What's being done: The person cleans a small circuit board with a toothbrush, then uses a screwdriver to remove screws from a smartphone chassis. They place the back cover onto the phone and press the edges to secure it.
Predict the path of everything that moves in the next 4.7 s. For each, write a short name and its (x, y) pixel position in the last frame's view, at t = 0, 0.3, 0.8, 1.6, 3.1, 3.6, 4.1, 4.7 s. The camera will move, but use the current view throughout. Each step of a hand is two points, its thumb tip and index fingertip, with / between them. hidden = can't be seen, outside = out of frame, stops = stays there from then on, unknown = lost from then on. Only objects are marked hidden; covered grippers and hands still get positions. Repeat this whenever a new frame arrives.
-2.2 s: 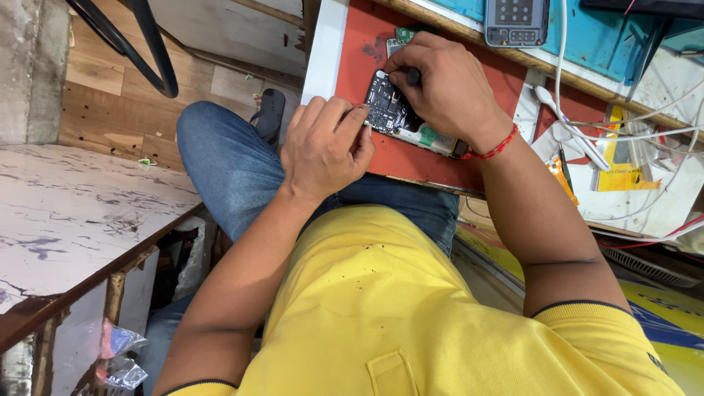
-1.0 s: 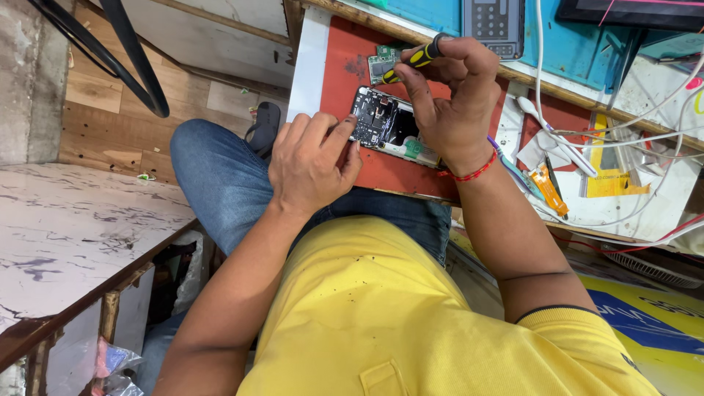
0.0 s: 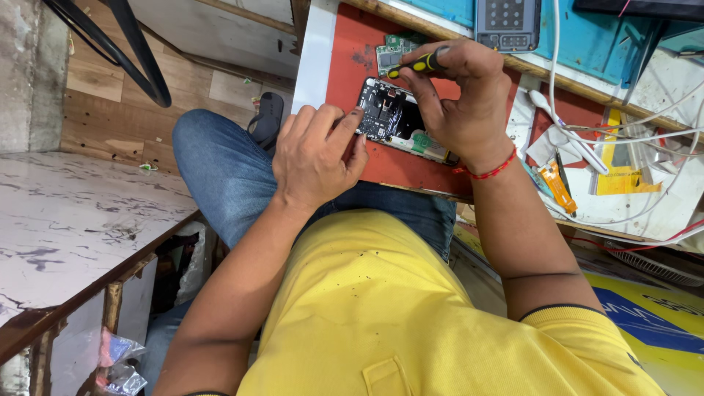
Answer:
yellow and black screwdriver: (411, 67) (414, 64) (407, 54) (397, 38) hidden hidden hidden hidden
smartphone chassis: (403, 120) (408, 120) (411, 125) (405, 118) (415, 124) (409, 122) (407, 124) (371, 93)
left hand: (361, 137)/(360, 111) (360, 137)/(359, 111) (359, 140)/(356, 113) (357, 141)/(355, 116) (359, 138)/(358, 115) (347, 139)/(347, 116) (325, 131)/(329, 110) (324, 130)/(328, 111)
right hand: (406, 71)/(445, 51) (403, 70)/(414, 57) (366, 66)/(388, 37) (376, 66)/(388, 32) unknown

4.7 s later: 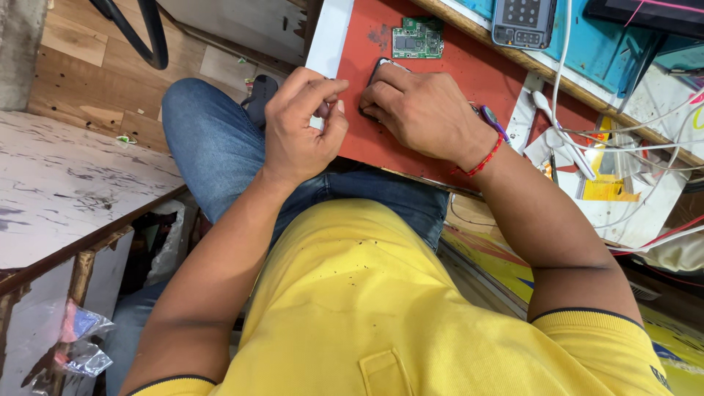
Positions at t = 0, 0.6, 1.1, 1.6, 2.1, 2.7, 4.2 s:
yellow and black screwdriver: hidden hidden (442, 95) (418, 107) (410, 102) (405, 101) hidden
smartphone chassis: (387, 73) (397, 83) (404, 105) stops
right hand: (368, 113)/(372, 105) (382, 119)/(366, 110) (423, 91)/(426, 65) (406, 117)/(452, 104) (400, 107)/(444, 96) (395, 107)/(436, 98) (383, 99)/(385, 68)

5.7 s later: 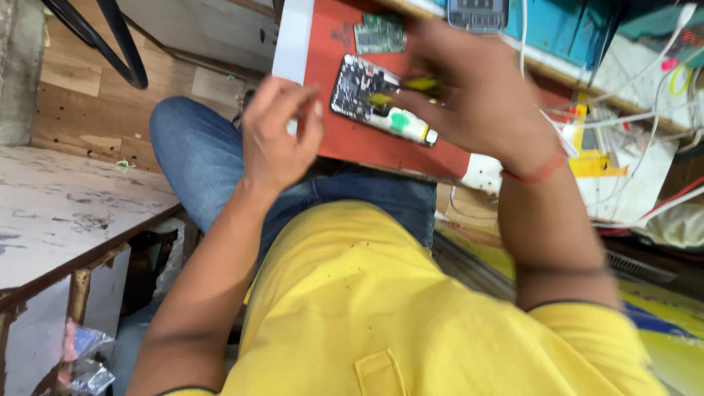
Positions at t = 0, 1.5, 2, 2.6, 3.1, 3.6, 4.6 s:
yellow and black screwdriver: (403, 90) (530, 115) stops
light blue phone back cover: (476, 10) (476, 10) (476, 10) outside (422, 42) (439, 50) (425, 81)
left hand: (320, 107)/(319, 92) (368, 171)/(368, 146) (386, 116)/(371, 69) (366, 102)/(388, 66) (401, 72)/(396, 54) (372, 70)/(390, 54) (374, 89)/(392, 77)
right hand: (405, 103)/(426, 78) (403, 139)/(414, 74) (399, 110)/(400, 95) (472, 36)/(480, 19) (380, 122)/(386, 112) (466, 62)/(496, 45) (435, 102)/(442, 93)

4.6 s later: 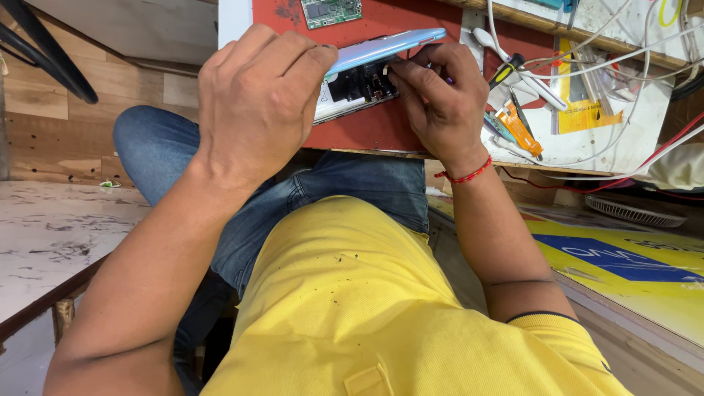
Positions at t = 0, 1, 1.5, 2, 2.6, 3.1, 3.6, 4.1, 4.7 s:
smartphone chassis: (350, 92) (350, 92) (350, 101) (340, 98) (340, 98) (340, 98) (340, 98) (340, 98) (345, 74)
light blue phone back cover: (372, 52) (365, 55) (366, 68) (367, 66) (365, 66) (363, 66) (357, 62) (359, 70) (348, 75)
left hand: (314, 70)/(329, 52) (315, 72)/(328, 53) (321, 86)/(332, 70) (320, 81)/(332, 67) (316, 75)/(331, 64) (315, 74)/(329, 63) (307, 72)/(322, 58) (313, 92)/(325, 70) (330, 123)/(337, 88)
right hand: (395, 75)/(398, 63) (397, 84)/(393, 72) (398, 96)/(393, 80) (398, 111)/(391, 91) (408, 111)/(388, 93) (411, 109)/(389, 91) (408, 108)/(383, 90) (413, 118)/(403, 105) (405, 101)/(403, 73)

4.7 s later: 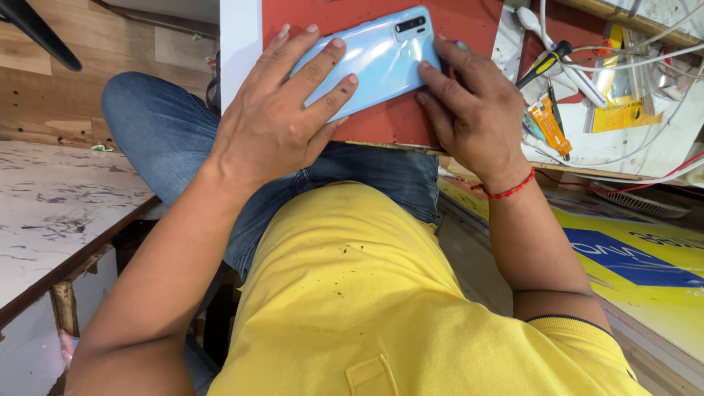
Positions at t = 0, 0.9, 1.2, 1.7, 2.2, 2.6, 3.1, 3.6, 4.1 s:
smartphone chassis: (361, 70) (361, 70) (359, 71) (345, 59) (350, 54) (367, 46) (404, 45) (406, 40) (381, 48)
light blue phone back cover: (361, 66) (358, 66) (354, 54) (347, 51) (350, 51) (366, 43) (397, 40) (394, 39) (373, 49)
left hand: (340, 119)/(349, 82) (316, 124)/(312, 76) (316, 97)/(302, 59) (302, 78)/(300, 47) (310, 73)/(307, 43) (340, 71)/(335, 37) (407, 68)/(406, 29) (385, 57)/(380, 23) (367, 60)/(367, 24)
right hand: (421, 97)/(422, 68) (415, 96)/(417, 65) (419, 74)/(425, 38) (422, 53)/(419, 32) (416, 62)/(420, 35) (406, 60)/(408, 26) (415, 79)/(419, 35) (407, 67)/(423, 10) (393, 69)/(404, 29)

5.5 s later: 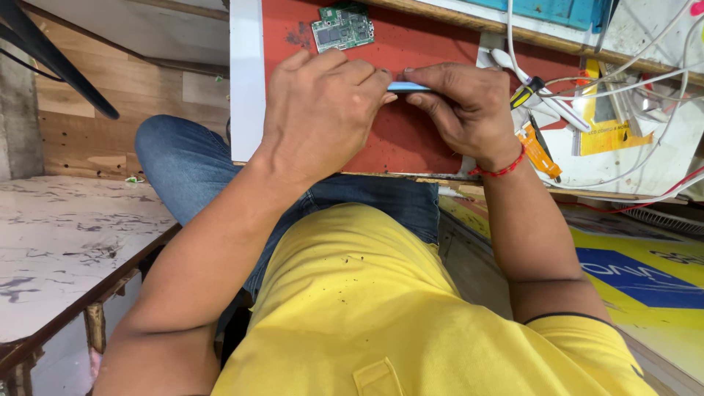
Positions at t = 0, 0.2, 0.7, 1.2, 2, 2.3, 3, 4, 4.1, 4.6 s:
smartphone chassis: (396, 91) (400, 92) (402, 91) (396, 84) (357, 96) (337, 89) (354, 93) (353, 93) (354, 91) (350, 103)
light blue phone back cover: (398, 86) (400, 86) (402, 85) (396, 72) (357, 89) (335, 70) (357, 84) (353, 85) (354, 83) (350, 98)
left hand: (389, 97)/(383, 77) (389, 97)/(389, 72) (390, 91)/(388, 67) (390, 98)/(387, 70) (356, 111)/(345, 74) (320, 102)/(300, 81) (347, 94)/(345, 74) (313, 105)/(308, 78) (311, 107)/(308, 81) (314, 118)/(310, 97)
right hand: (410, 95)/(410, 75) (406, 93)/(408, 71) (404, 97)/(411, 66) (417, 99)/(428, 61) (378, 114)/(384, 85) (366, 109)/(371, 85) (370, 93)/(368, 72) (397, 95)/(394, 71) (397, 97)/(395, 70) (413, 98)/(420, 88)

